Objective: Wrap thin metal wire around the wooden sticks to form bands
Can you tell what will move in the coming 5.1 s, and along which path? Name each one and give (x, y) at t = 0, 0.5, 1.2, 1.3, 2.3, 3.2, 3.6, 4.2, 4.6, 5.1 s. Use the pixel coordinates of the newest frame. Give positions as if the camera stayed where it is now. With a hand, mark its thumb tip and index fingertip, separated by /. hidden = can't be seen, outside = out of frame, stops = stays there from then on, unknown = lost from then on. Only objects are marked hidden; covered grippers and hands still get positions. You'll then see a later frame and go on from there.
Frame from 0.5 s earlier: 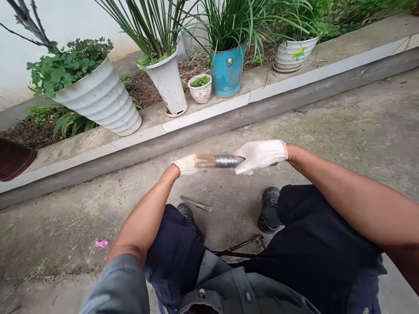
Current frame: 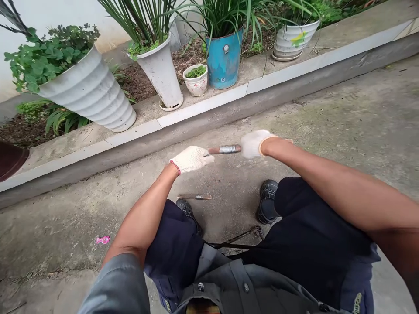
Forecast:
long wooden stick with thick wire band: (241, 148) (233, 159) (230, 142) (230, 147) (229, 150) (225, 149) (233, 179) (225, 147) (232, 183) (225, 144)
short wooden stick with a little wire: (195, 196) (194, 197) (195, 198) (195, 199) (192, 206) (191, 206) (193, 204) (192, 205) (193, 200) (192, 201)
thin metal wire: (218, 152) (216, 161) (211, 149) (211, 151) (210, 155) (208, 155) (212, 173) (207, 152) (212, 173) (212, 173)
left hand: (214, 158)/(202, 166) (207, 162)/(202, 167) (207, 161)/(201, 167) (206, 163)/(202, 167) (204, 171)/(199, 173) (208, 167)/(202, 172) (209, 166)/(200, 171) (205, 169)/(200, 172) (207, 163)/(198, 169) unknown
right hand: (241, 159)/(244, 156) (237, 170)/(245, 167) (228, 152)/(240, 151) (230, 161)/(241, 158) (230, 161)/(240, 158) (224, 160)/(235, 157) (243, 186)/(245, 181) (222, 158)/(233, 156) (245, 189)/(247, 185) (223, 156)/(231, 154)

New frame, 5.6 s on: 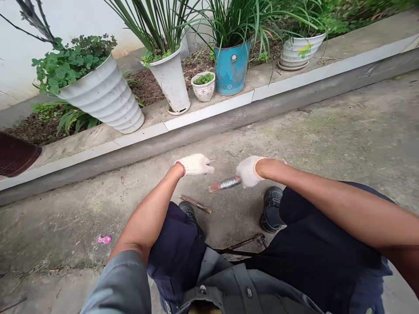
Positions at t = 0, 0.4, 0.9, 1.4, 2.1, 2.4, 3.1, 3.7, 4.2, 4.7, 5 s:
long wooden stick with thick wire band: (238, 180) (229, 152) (240, 178) (232, 155) (234, 147) (237, 181) (233, 154) (241, 157) (239, 182) (234, 149) (236, 184)
thin metal wire: (218, 176) (213, 159) (218, 173) (214, 159) (217, 155) (213, 173) (214, 159) (220, 164) (216, 175) (214, 159) (212, 176)
right hand: (248, 188)/(249, 184) (228, 163)/(236, 161) (250, 185)/(250, 180) (232, 167)/(240, 165) (233, 159)/(242, 157) (245, 191)/(249, 187) (234, 166)/(241, 164) (243, 167)/(247, 163) (251, 192)/(253, 188) (232, 157)/(241, 156) (246, 192)/(249, 188)

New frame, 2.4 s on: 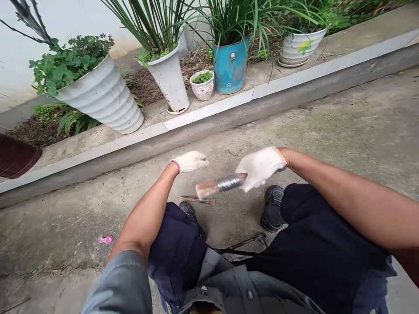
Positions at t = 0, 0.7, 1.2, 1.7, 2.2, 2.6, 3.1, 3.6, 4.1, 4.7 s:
long wooden stick with thick wire band: (237, 181) (233, 153) (241, 156) (239, 182) (234, 149) (236, 184) (228, 151) (233, 185) (230, 147) (237, 177)
thin metal wire: (213, 173) (214, 159) (220, 163) (217, 175) (214, 159) (213, 176) (211, 161) (214, 179) (214, 155) (218, 175)
left hand: (210, 165)/(204, 169) (212, 173)/(205, 177) (220, 176)/(210, 178) (212, 167)/(202, 171) (214, 176)/(207, 179) (207, 168)/(201, 173) (211, 179)/(205, 182) (212, 173)/(203, 176) (216, 163)/(207, 172) (215, 169)/(206, 175)
right hand: (245, 192)/(249, 187) (234, 165)/(241, 164) (244, 167)/(247, 162) (251, 192)/(254, 188) (232, 157)/(242, 156) (246, 192)/(249, 188) (226, 160)/(235, 158) (244, 192)/(247, 190) (228, 154)/(236, 153) (247, 184)/(246, 181)

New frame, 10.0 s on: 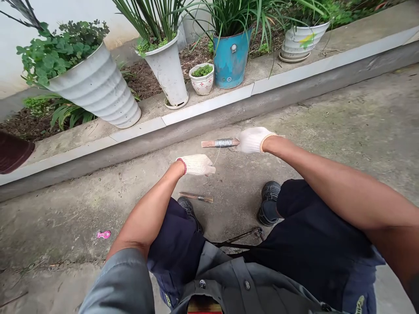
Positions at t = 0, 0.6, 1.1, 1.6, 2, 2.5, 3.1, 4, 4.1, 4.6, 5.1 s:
long wooden stick with thick wire band: (236, 142) (231, 180) (230, 140) (235, 179) (240, 150) (230, 151) (241, 149) (242, 170) (240, 154) (235, 180) (236, 197)
short wooden stick with a little wire: (196, 197) (195, 197) (196, 196) (193, 193) (197, 192) (197, 192) (198, 196) (201, 207) (200, 210) (197, 225) (200, 229)
thin metal wire: (217, 156) (214, 175) (212, 152) (213, 173) (218, 157) (212, 154) (220, 157) (220, 175) (218, 166) (214, 180) (220, 189)
left hand: (216, 171)/(206, 176) (210, 168)/(202, 173) (213, 169)/(204, 172) (208, 164)/(200, 168) (216, 165)/(206, 171) (210, 165)/(204, 167) (218, 166)/(208, 170) (214, 174)/(205, 180) (215, 175)/(206, 183) (208, 190)/(203, 196) (222, 202)/(213, 206)
right hand: (236, 151)/(241, 149) (241, 186)/(243, 182) (229, 150)/(239, 149) (245, 187)/(248, 183) (239, 163)/(240, 161) (232, 161)/(242, 158) (241, 160)/(243, 157) (250, 176)/(250, 172) (243, 165)/(245, 161) (233, 195)/(240, 184) unknown

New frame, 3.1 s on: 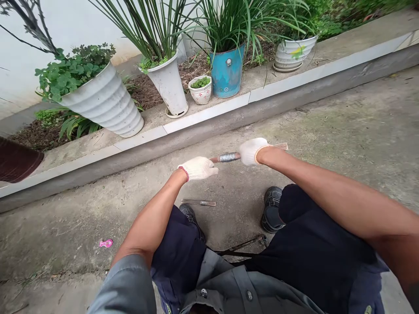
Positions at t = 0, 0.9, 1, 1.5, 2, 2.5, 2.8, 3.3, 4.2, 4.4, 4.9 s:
long wooden stick with thick wire band: (240, 155) (241, 176) (239, 160) (233, 186) (236, 202) (238, 217) (239, 193) (234, 200) (233, 190) (238, 215) (236, 182)
short wooden stick with a little wire: (199, 202) (202, 213) (201, 216) (198, 231) (201, 236) (204, 233) (200, 234) (203, 235) (206, 233) (209, 231) (210, 229)
thin metal wire: (219, 164) (220, 181) (217, 172) (214, 186) (220, 195) (221, 210) (220, 203) (214, 200) (215, 192) (217, 205) (221, 192)
left hand: (217, 172)/(209, 176) (214, 181)/(205, 187) (215, 182)/(206, 189) (208, 196)/(204, 203) (222, 208)/(214, 212) (217, 207)/(213, 207) (219, 208)/(211, 210) (214, 202)/(210, 204) (217, 200)/(212, 203) (214, 197)/(209, 201) (221, 202)/(212, 206)
right hand: (241, 166)/(243, 163) (249, 181)/(249, 178) (242, 171)/(244, 167) (233, 200)/(239, 190) unknown

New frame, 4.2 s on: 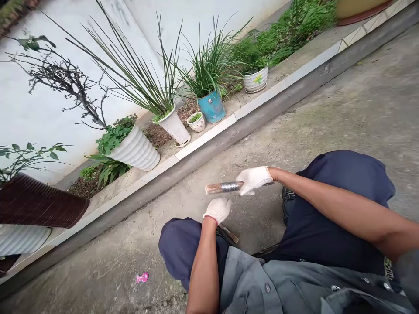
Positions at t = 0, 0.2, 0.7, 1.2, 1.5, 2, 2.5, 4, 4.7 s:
long wooden stick with thick wire band: (237, 186) (248, 207) (243, 183) (241, 195) (243, 197) (245, 200) (246, 176) (236, 184) (243, 179)
thin metal wire: (227, 194) (232, 206) (233, 194) (227, 201) (236, 197) (231, 202) (233, 189) (228, 191) (233, 191)
right hand: (243, 196)/(246, 194) (261, 213)/(260, 209) (248, 190)/(250, 188) (250, 204)/(252, 202) unknown

